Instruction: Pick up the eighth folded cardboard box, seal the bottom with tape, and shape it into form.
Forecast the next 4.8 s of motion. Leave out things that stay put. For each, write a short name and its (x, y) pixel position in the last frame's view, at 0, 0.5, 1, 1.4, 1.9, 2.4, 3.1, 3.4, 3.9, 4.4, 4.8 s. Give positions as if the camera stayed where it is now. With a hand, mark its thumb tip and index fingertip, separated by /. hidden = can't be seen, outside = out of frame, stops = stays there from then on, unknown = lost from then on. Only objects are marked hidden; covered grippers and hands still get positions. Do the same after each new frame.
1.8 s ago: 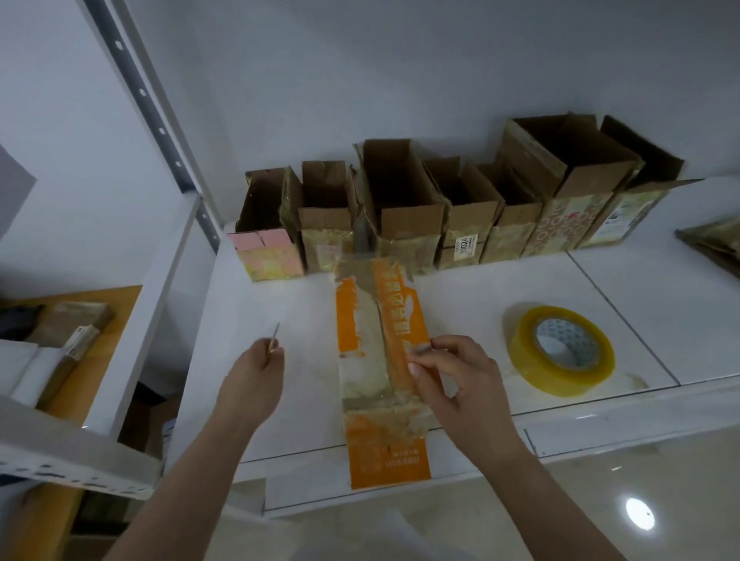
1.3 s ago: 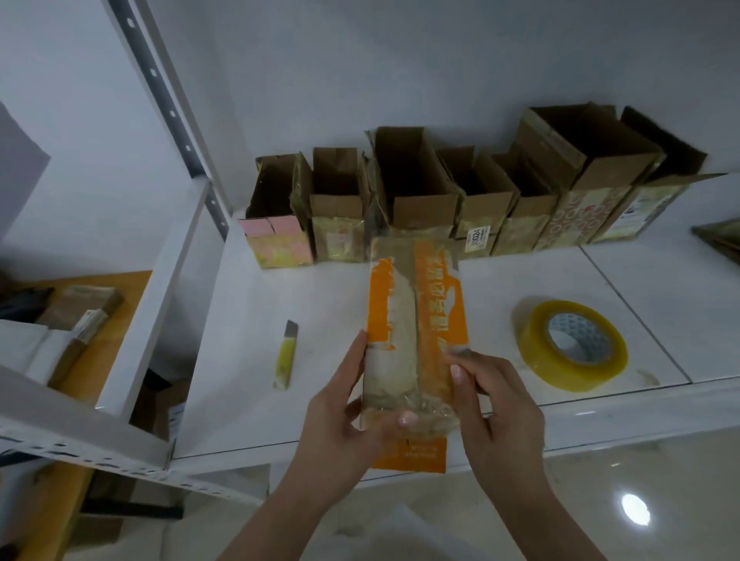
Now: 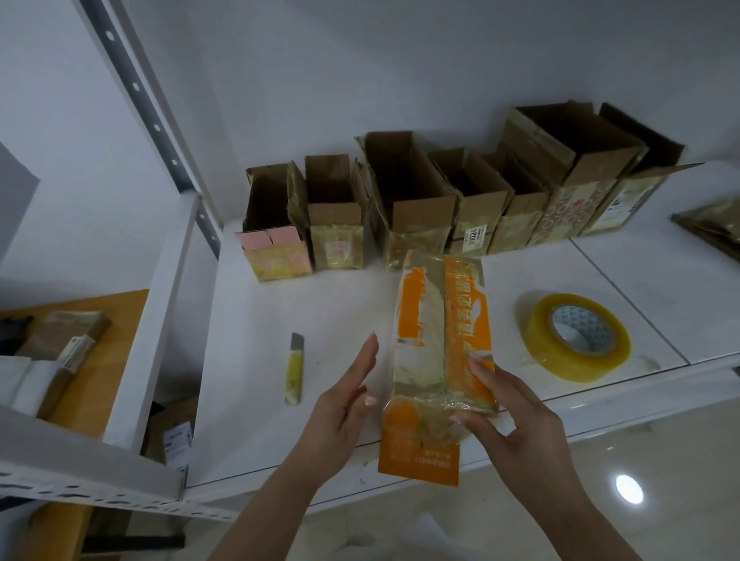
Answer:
orange printed cardboard box: (437, 359) (452, 339) (441, 352) (439, 351) (444, 353) (441, 354) (451, 351) (437, 343) (456, 349) (466, 306) (460, 350)
left hand: (382, 382)/(373, 332) (415, 353)/(418, 304) (413, 383)/(412, 337) (410, 385)/(409, 335) (420, 394)/(417, 336) (420, 389)/(410, 334) (433, 384)/(424, 333) (495, 385)/(410, 292) (416, 404)/(471, 290) (449, 293)/(436, 251) (441, 337)/(434, 302)
right hand: (458, 414)/(469, 356) (462, 385)/(490, 326) (473, 401)/(493, 373) (508, 415)/(490, 413) (471, 396)/(497, 414) (469, 398)/(492, 413) (508, 363)/(502, 347) (468, 363)/(463, 326) (476, 399)/(463, 265) (492, 281)/(501, 239) (472, 377)/(477, 328)

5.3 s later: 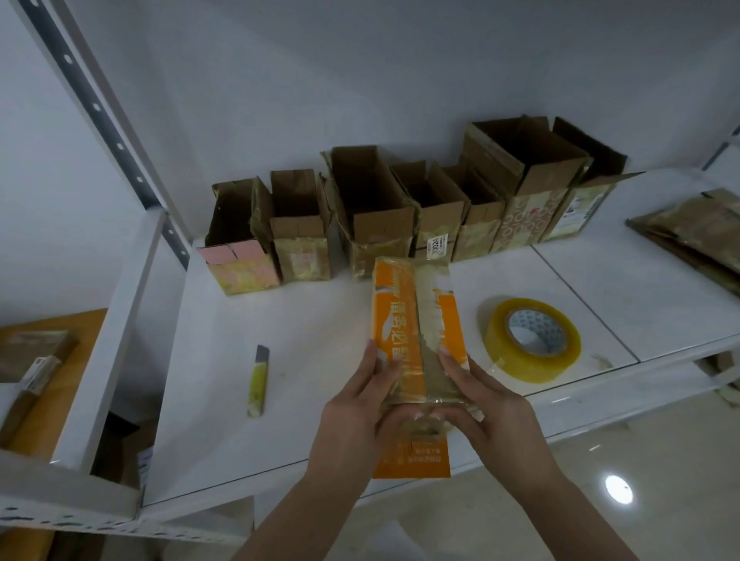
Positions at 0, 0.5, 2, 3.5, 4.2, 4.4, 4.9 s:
orange printed cardboard box: (416, 359) (423, 354) (438, 392) (401, 274) (427, 322) (425, 323) (501, 276)
left hand: (416, 399)/(401, 359) (376, 366)/(394, 334) (372, 317)/(390, 292) (333, 169)/(354, 182) (392, 359)/(368, 365) (369, 329)/(354, 355) (410, 274)/(387, 309)
right hand: (436, 399)/(442, 341) (447, 393)/(450, 327) (533, 321)/(476, 268) (426, 362)/(461, 284) (469, 324)/(479, 303) (444, 343)/(480, 310) (535, 313)/(557, 349)

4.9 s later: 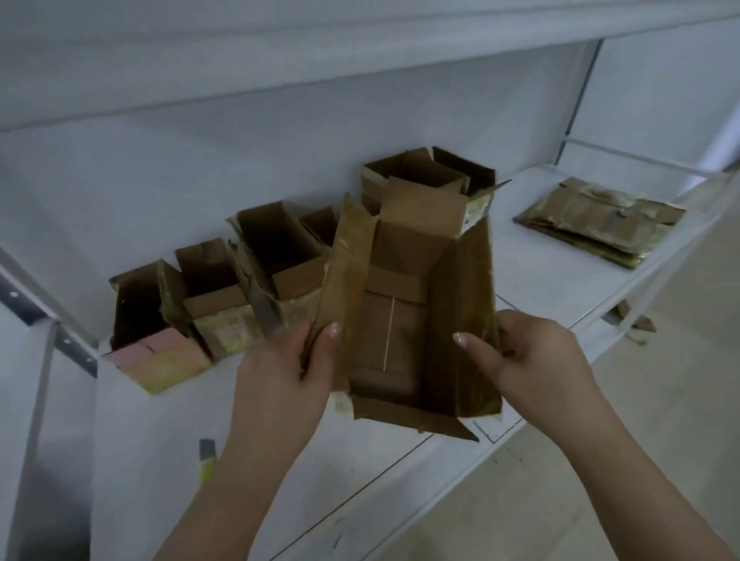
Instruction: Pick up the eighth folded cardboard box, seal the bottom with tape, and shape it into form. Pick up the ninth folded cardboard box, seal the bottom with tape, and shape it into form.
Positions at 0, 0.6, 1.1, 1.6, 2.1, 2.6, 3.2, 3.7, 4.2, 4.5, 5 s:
orange printed cardboard box: (410, 312) (672, 221) (633, 210) (582, 179) (516, 191) (493, 188) stops
brown cardboard box with blue lettering: (604, 216) (604, 216) (604, 216) (604, 216) (604, 216) (604, 216) (604, 216) (604, 216) (604, 216) (604, 216) (567, 237)
left hand: (336, 326)/(322, 366) (616, 212)/(608, 242) (592, 200)/(584, 221) (536, 168)/(516, 164) (477, 207)/(480, 190) (477, 208)/(477, 188) (533, 186)/(525, 174) (619, 212)/(605, 207) (650, 200)/(631, 195) (636, 206)/(611, 201) (616, 224)/(583, 215)
right hand: (455, 329)/(483, 355) outside/(723, 242) (684, 215)/(699, 234) (623, 161)/(633, 178) (545, 171)/(548, 183) (521, 161)/(515, 179) (563, 172)/(554, 173) (645, 209)/(637, 207) (663, 200)/(654, 193) (647, 201)/(639, 197) (628, 208)/(631, 194)

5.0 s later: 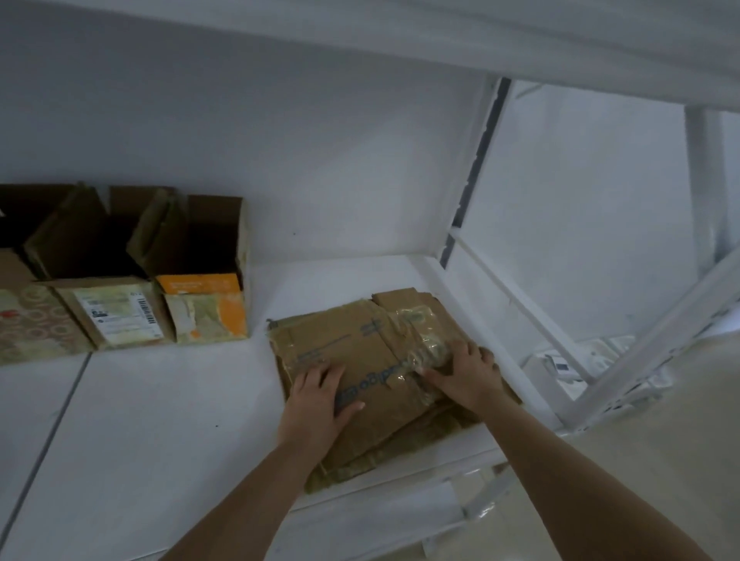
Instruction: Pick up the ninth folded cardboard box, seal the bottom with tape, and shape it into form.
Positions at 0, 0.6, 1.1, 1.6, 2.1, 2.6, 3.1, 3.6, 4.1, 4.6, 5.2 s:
brown cardboard box with blue lettering: (382, 368) (383, 365) (427, 363) (383, 362) (40, 433) outside outside hidden hidden hidden hidden
left hand: (362, 392)/(340, 356) (362, 399)/(343, 358) (336, 391)/(301, 357) (290, 343)/(292, 338) outside/(39, 369) outside outside outside outside outside outside
right hand: (417, 367)/(456, 344) (460, 329)/(477, 339) (514, 338)/(513, 352) (504, 338)/(490, 352) (310, 342)/(326, 353) outside outside outside outside outside outside

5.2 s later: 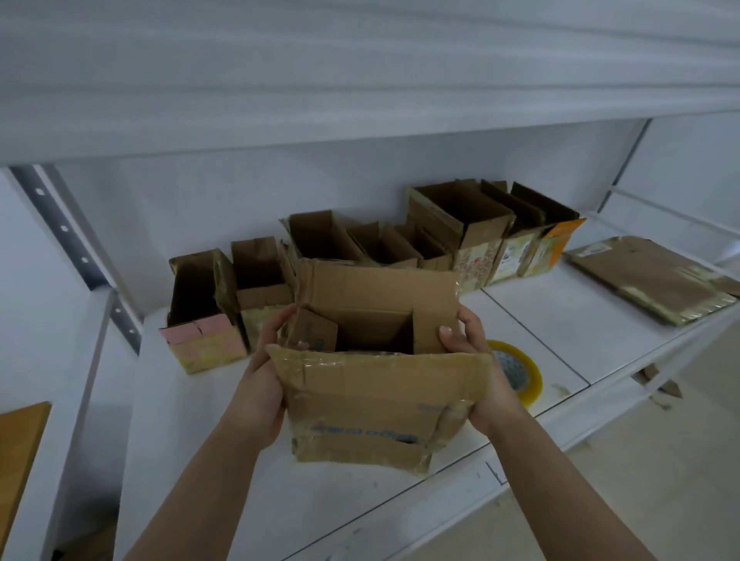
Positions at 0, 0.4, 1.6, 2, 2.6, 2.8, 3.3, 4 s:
brown cardboard box with blue lettering: (377, 368) (381, 370) (383, 383) (385, 384) (393, 386) (391, 379) (388, 381) (421, 387)
yellow packing tape roll: (511, 374) (511, 374) (511, 374) (511, 374) (511, 374) (493, 382) (493, 366) (456, 312)
left hand: (301, 341)/(302, 302) (255, 341)/(316, 338) (308, 340)/(306, 311) (307, 334)/(300, 318) (407, 331)/(384, 288) (404, 328)/(386, 283) (398, 330)/(415, 302) (417, 270)/(444, 282)
right hand: (442, 329)/(442, 300) (442, 335)/(449, 301) (456, 310)/(440, 316) (450, 318)/(432, 317) (445, 319)/(435, 311) (483, 336)/(473, 329) (493, 384)/(492, 364) (431, 282)/(435, 295)

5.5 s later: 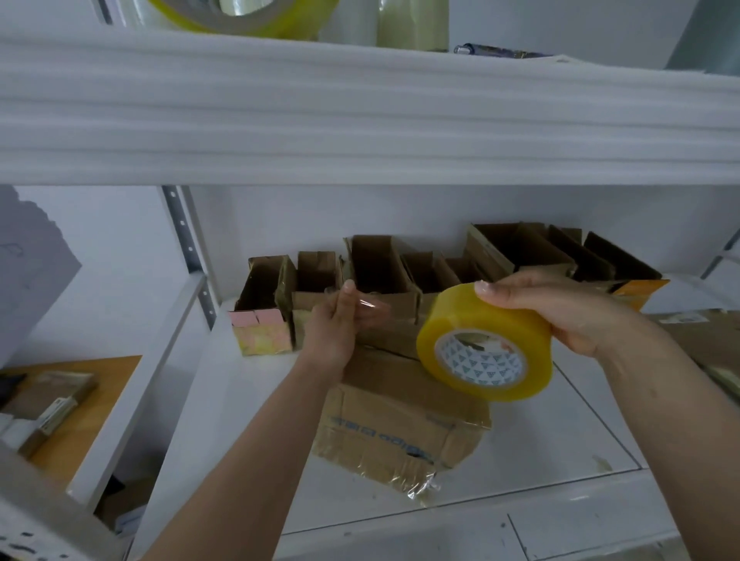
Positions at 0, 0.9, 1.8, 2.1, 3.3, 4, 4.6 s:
brown cardboard box with blue lettering: (399, 411) (388, 404) (386, 407) (390, 409) (380, 414) (387, 404) (399, 397)
yellow packing tape roll: (484, 344) (448, 343) (432, 341) (434, 343) (434, 337) (489, 362) (547, 409)
left hand: (348, 281)/(378, 308) (301, 298)/(327, 307) (319, 327)/(333, 337) (326, 362)/(338, 368) (388, 402)/(378, 304) (416, 433)/(420, 317) (417, 424)/(413, 325)
right hand: (472, 293)/(461, 314) (413, 277)/(434, 319) (384, 282)/(417, 315) (387, 281)/(419, 315) (433, 289)/(428, 312) (478, 317)/(468, 335) (499, 345)/(524, 380)

